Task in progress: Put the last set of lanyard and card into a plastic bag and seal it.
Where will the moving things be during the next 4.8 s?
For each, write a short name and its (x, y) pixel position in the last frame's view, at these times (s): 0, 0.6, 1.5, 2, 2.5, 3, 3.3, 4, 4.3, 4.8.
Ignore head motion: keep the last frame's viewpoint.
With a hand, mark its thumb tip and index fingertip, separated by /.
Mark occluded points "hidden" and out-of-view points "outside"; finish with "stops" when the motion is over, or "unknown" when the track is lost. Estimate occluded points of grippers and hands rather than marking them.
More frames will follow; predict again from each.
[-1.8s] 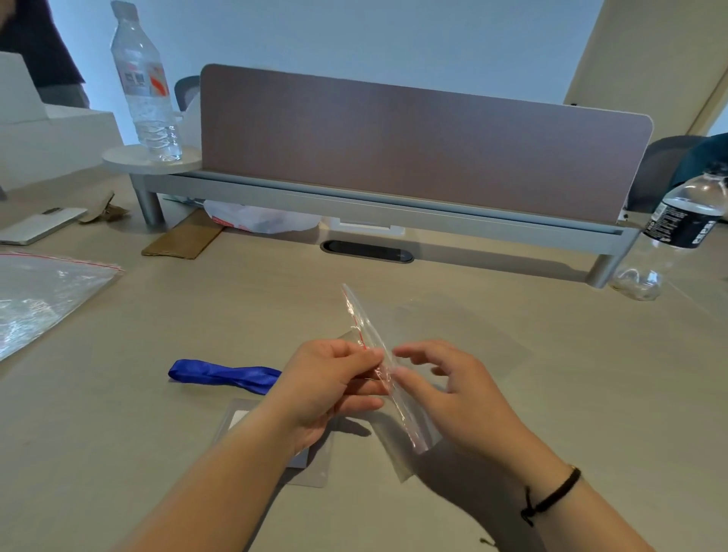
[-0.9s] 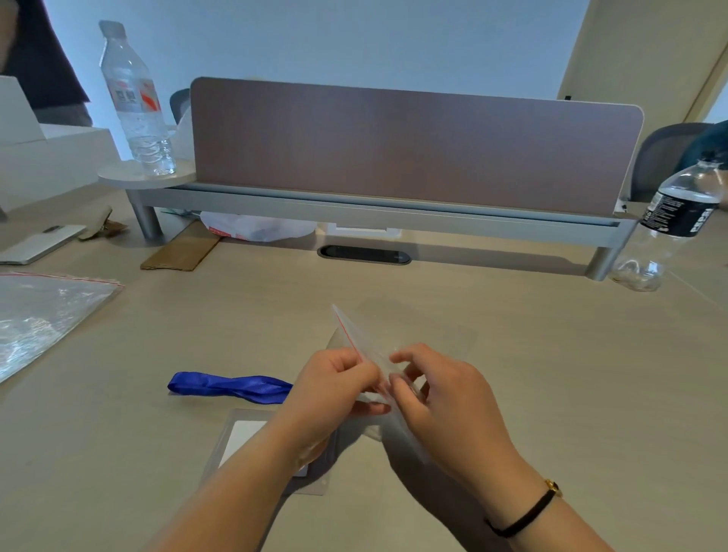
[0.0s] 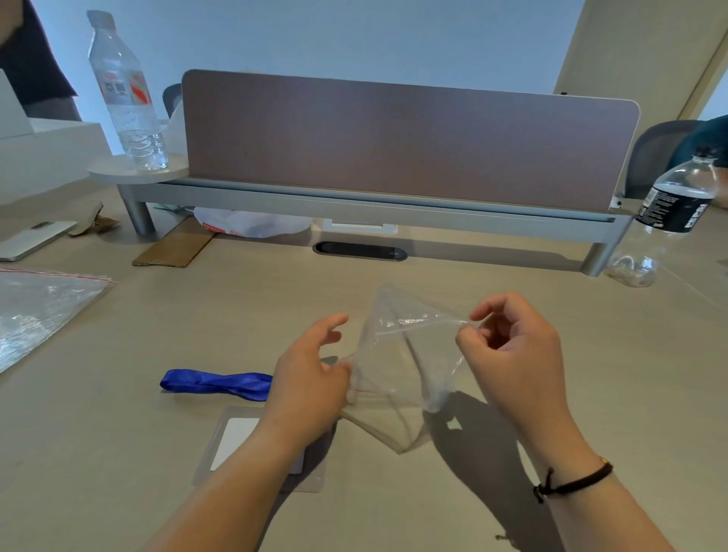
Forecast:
clear zip bag with red seal line: (407, 351) (379, 364) (388, 363) (394, 363) (390, 362) (390, 372) (387, 377) (393, 342) (365, 365) (357, 372)
blue lanyard: (222, 384) (222, 384) (265, 395) (253, 368) (193, 367) (314, 376) (349, 386) (402, 368) (376, 376) (362, 384)
left hand: (350, 360)/(348, 307) (291, 364)/(296, 337) (248, 392)/(257, 378) (229, 369)/(229, 379) (201, 321)/(221, 337) (329, 360)/(353, 349) (347, 379)/(373, 372) (314, 338)/(326, 327) (232, 480)/(228, 404) (221, 463)/(234, 395)
right hand: (464, 331)/(470, 323) (426, 342)/(435, 340) (412, 350)/(417, 347) (413, 347)/(419, 344) (412, 348)/(417, 349) (403, 354)/(408, 353) (406, 350)/(411, 355) (441, 324)/(442, 330) (405, 348)/(409, 353) (389, 358)/(392, 362)

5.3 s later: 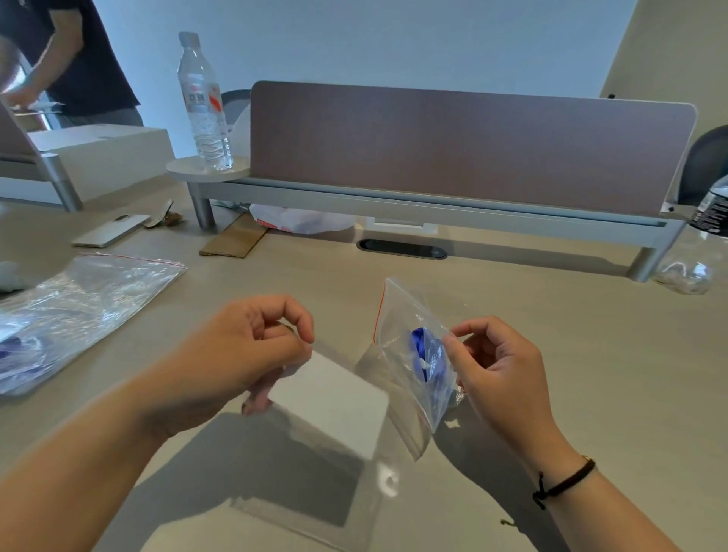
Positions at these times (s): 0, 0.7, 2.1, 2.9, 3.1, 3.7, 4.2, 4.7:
clear zip bag with red seal line: (415, 347) (423, 357) (412, 324) (333, 284) (327, 268) (344, 312) (337, 313) (221, 328)
blue lanyard: (427, 355) (435, 357) (437, 376) (335, 387) (306, 407) (324, 421) (288, 405) (162, 395)
white card in clear sleeve: (330, 402) (415, 375) (412, 348) (329, 339) (310, 348) (323, 363) (299, 348) (183, 346)
left hand: (308, 355)/(305, 348) (398, 345)/(392, 345) (386, 338)/(389, 348) (216, 180)/(224, 175) (200, 105)/(198, 52) (304, 389)/(299, 325) (280, 367)/(296, 366) (131, 367)/(148, 348)
right hand: (444, 337)/(445, 341) (460, 327)/(460, 331) (417, 321)/(397, 277) (418, 169)/(433, 177) (442, 128)/(444, 93) (418, 191)/(424, 182) (438, 226)/(436, 213) (323, 260)/(322, 250)

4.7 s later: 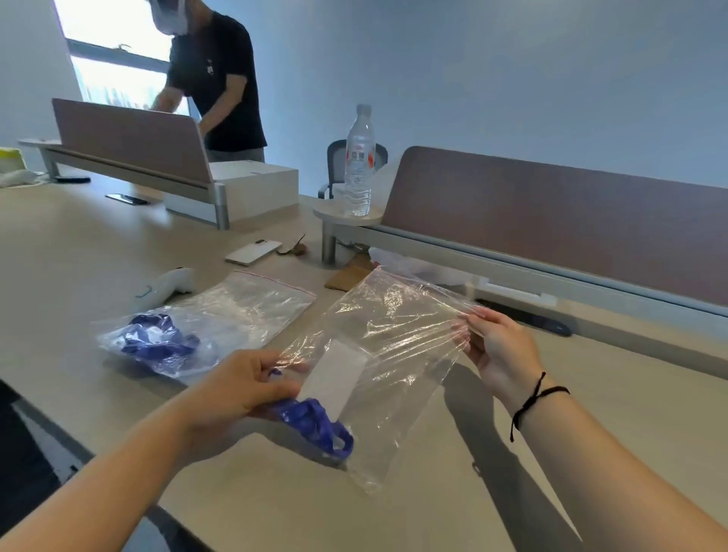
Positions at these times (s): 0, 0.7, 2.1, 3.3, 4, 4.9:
clear zip bag with red seal line: (370, 370) (216, 328) (234, 318) (225, 323) (253, 252) (533, 82)
blue lanyard: (313, 423) (160, 346) (179, 372) (178, 368) (224, 273) (508, 100)
white card in clear sleeve: (333, 379) (197, 326) (195, 338) (202, 336) (238, 253) (501, 85)
stack of clear bags filled with lanyards: (205, 328) (205, 328) (205, 328) (222, 322) (252, 246) (541, 67)
left hand: (300, 391)/(312, 376) (134, 317)/(129, 311) (190, 343)/(195, 322) (195, 310)/(175, 308) (219, 218)/(224, 225) (454, 19)/(464, 53)
right hand: (467, 321)/(466, 311) (296, 294)/(304, 283) (183, 346)/(211, 318) (257, 333)/(292, 310) (311, 248)/(299, 255) (658, 54)/(600, 111)

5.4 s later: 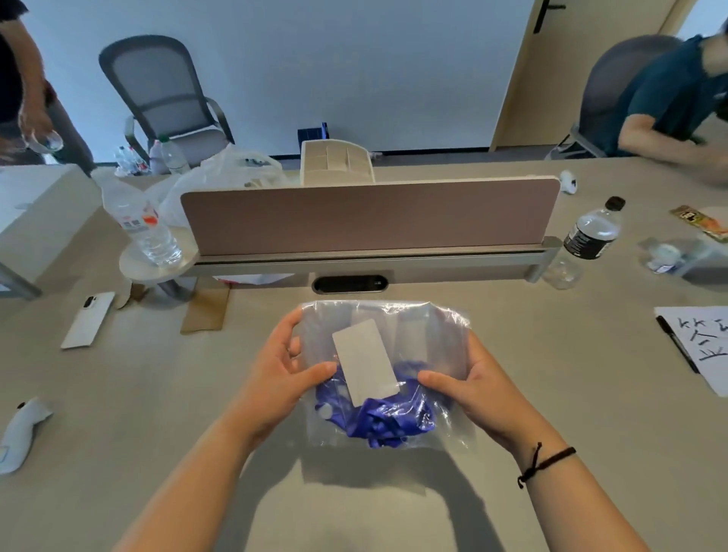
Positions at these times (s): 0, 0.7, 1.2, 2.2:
clear zip bag with red seal line: (384, 370) (467, 428) (676, 460) outside
blue lanyard: (378, 415) (456, 460) (671, 496) outside
white card in clear sleeve: (365, 362) (446, 408) (654, 435) outside
stack of clear bags filled with lanyards: (387, 378) (471, 435) (683, 469) outside
left hand: (336, 369)/(320, 311) (414, 435)/(400, 348) (607, 459)/(607, 384) outside
right hand: (417, 377)/(428, 319) (518, 448)/(535, 371) outside outside

